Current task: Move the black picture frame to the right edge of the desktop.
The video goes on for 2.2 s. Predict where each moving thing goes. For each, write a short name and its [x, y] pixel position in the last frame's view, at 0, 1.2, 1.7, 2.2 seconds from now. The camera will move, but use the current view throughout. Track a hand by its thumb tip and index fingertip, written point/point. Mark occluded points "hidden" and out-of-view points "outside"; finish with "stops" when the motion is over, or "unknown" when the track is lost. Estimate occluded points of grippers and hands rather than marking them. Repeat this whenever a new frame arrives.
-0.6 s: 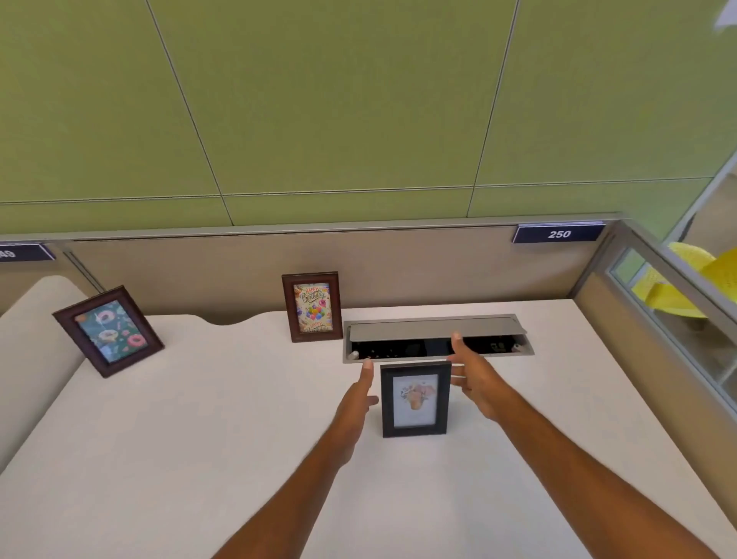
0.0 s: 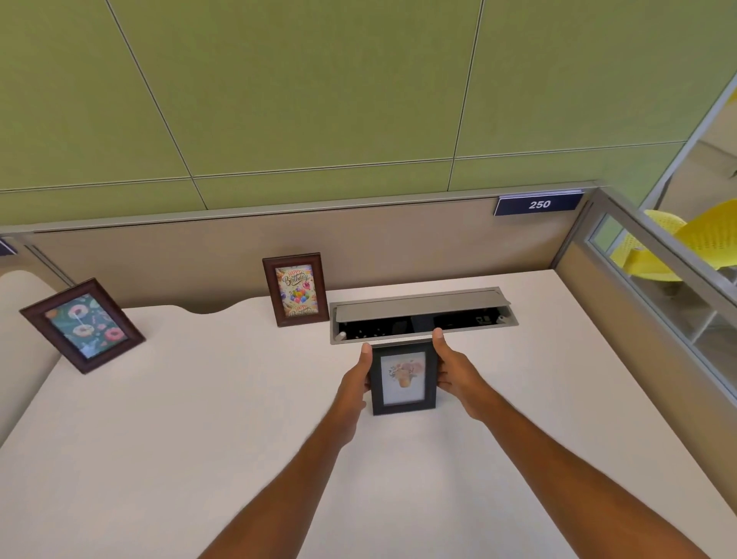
black picture frame: [404, 377] [425, 359] [513, 328] [567, 282]
left hand: [369, 350]/[383, 359] [394, 324]/[406, 336] [488, 286]/[502, 304] [547, 246]/[542, 266]
right hand: [436, 334]/[427, 349] [460, 312]/[447, 324] [555, 285]/[534, 299] [610, 244]/[589, 260]

